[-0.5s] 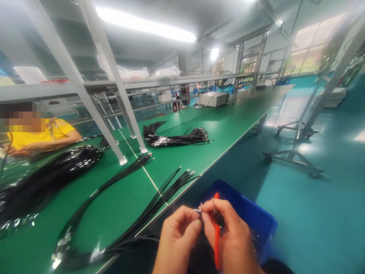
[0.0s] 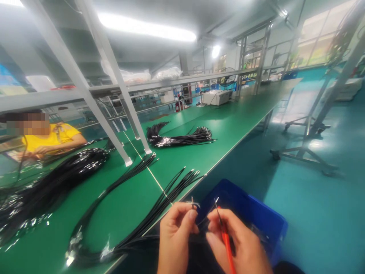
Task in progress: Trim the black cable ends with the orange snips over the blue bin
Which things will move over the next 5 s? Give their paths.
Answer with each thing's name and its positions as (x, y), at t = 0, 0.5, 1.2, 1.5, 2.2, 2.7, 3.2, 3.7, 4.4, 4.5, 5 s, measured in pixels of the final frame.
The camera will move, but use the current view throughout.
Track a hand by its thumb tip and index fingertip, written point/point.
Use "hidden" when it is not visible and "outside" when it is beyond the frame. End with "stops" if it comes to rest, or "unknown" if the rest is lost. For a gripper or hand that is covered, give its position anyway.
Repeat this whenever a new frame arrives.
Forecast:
orange-handled snips: (224, 234) (220, 235) (215, 236) (218, 243) (219, 234) (232, 218) (224, 208) (224, 211) (220, 239) (217, 239) (215, 238)
thin black cable: (195, 208) (197, 213) (200, 211) (198, 209) (203, 212) (206, 212) (206, 216) (207, 218) (196, 211) (197, 211) (200, 213)
left hand: (195, 209)/(196, 211) (197, 215)/(198, 216) (200, 214)/(201, 216) (198, 210)/(199, 214) (202, 214)/(204, 218) (206, 214)/(207, 221) (208, 219)/(203, 228) (210, 220)/(204, 229) (198, 211)/(198, 215) (199, 212)/(199, 215) (203, 217)/(201, 220)

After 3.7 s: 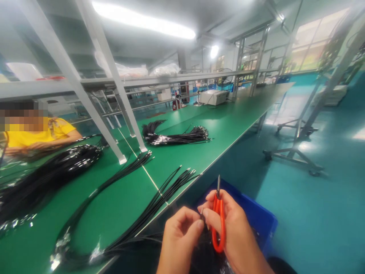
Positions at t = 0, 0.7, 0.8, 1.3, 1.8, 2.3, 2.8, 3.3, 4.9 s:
orange-handled snips: (220, 210) (215, 238) (211, 238) (210, 237) (223, 223) (217, 217) (218, 213) (216, 213) (224, 238)
thin black cable: (202, 217) (191, 210) (193, 210) (195, 212) (196, 212) (201, 216) (200, 214) (199, 217) (189, 216)
left hand: (205, 219)/(199, 228) (193, 210)/(193, 214) (194, 211)/(194, 214) (198, 216)/(197, 219) (200, 213)/(197, 218) (203, 217)/(203, 230) (204, 217)/(199, 226) (202, 221)/(199, 228) (191, 213)/(190, 226)
right hand: (199, 206)/(207, 199) (198, 240)/(197, 238) (191, 239)/(194, 241) (192, 241)/(192, 237) (203, 217)/(208, 211) (201, 211)/(207, 203) (201, 210)/(207, 201) (200, 217)/(204, 200) (221, 242)/(206, 245)

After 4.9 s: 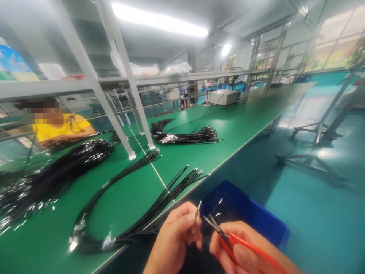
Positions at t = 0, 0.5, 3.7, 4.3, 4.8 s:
orange-handled snips: (233, 241) hidden hidden (247, 221) (242, 222)
thin black cable: (197, 215) (198, 219) (213, 216) (218, 215) (218, 215)
left hand: (199, 213)/(197, 225) (199, 220)/(198, 230) (215, 221)/(206, 225) (215, 215)/(216, 230) (214, 215)/(218, 229)

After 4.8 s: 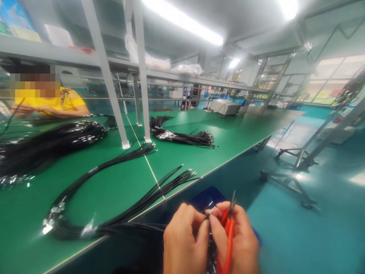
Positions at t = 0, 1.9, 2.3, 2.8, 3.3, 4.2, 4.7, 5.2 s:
orange-handled snips: (229, 227) (224, 244) (228, 234) (245, 217) (241, 206) (230, 209) (218, 211) (219, 210)
thin black cable: (207, 217) (193, 212) (187, 207) hidden hidden hidden hidden hidden
thin black cable: hidden hidden hidden (156, 189) (161, 185) (203, 211) (197, 208) (196, 207)
left hand: (203, 217)/(205, 231) (196, 214)/(191, 218) (190, 204)/(191, 216) (154, 199)/(158, 200) (160, 187)/(161, 186) (202, 215)/(197, 223) (198, 208)/(193, 212) (197, 198)/(194, 209)
right hand: (212, 211)/(218, 209) (221, 253)/(206, 250) (224, 235)/(211, 235) (236, 208)/(231, 211) (226, 199)/(222, 196) (212, 198)/(217, 197) (203, 204)/(204, 200) (202, 205)/(205, 202)

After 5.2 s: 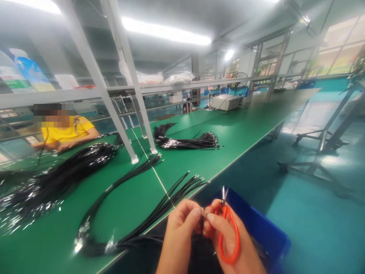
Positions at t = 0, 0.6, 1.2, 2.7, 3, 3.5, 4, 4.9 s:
orange-handled snips: (226, 215) (227, 213) (226, 211) (223, 211) (218, 222) (218, 227) (220, 231) (223, 238)
thin black cable: (203, 214) (204, 211) (202, 211) (199, 213) (199, 213) (192, 210) (193, 208) (198, 209)
left hand: (203, 206)/(201, 216) (204, 205)/(202, 211) (202, 205)/(199, 203) (201, 217)/(200, 222) (204, 217)/(200, 222) (194, 212)/(193, 217) (195, 211)/(194, 213) (199, 213)/(199, 215)
right hand: (208, 212)/(212, 208) (207, 208)/(211, 204) (209, 205)/(211, 202) (205, 205)/(209, 201) (205, 210)/(205, 204) (211, 212)/(208, 210) unknown

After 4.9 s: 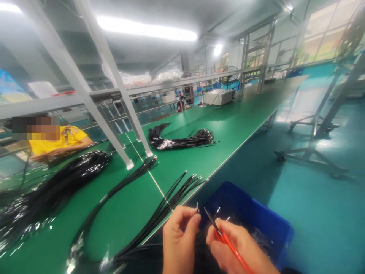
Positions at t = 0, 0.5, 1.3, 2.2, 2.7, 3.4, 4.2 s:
orange-handled snips: (224, 239) (221, 239) (216, 221) (228, 215) (224, 215) (222, 214) (226, 218)
thin black cable: (197, 211) (202, 216) (210, 218) (210, 220) (206, 219) (203, 220) (206, 220)
left hand: (199, 214)/(199, 217) (201, 217)/(204, 222) (205, 218)/(213, 230) (210, 221)/(210, 230) (209, 220)/(205, 227) (204, 222)/(202, 228) (206, 221)/(200, 229)
right hand: (200, 243)/(210, 248) (200, 239)/(210, 248) (218, 211)/(208, 208) (207, 207)/(214, 204) (207, 211)/(210, 205) (205, 216)/(208, 207) (205, 212)/(211, 207)

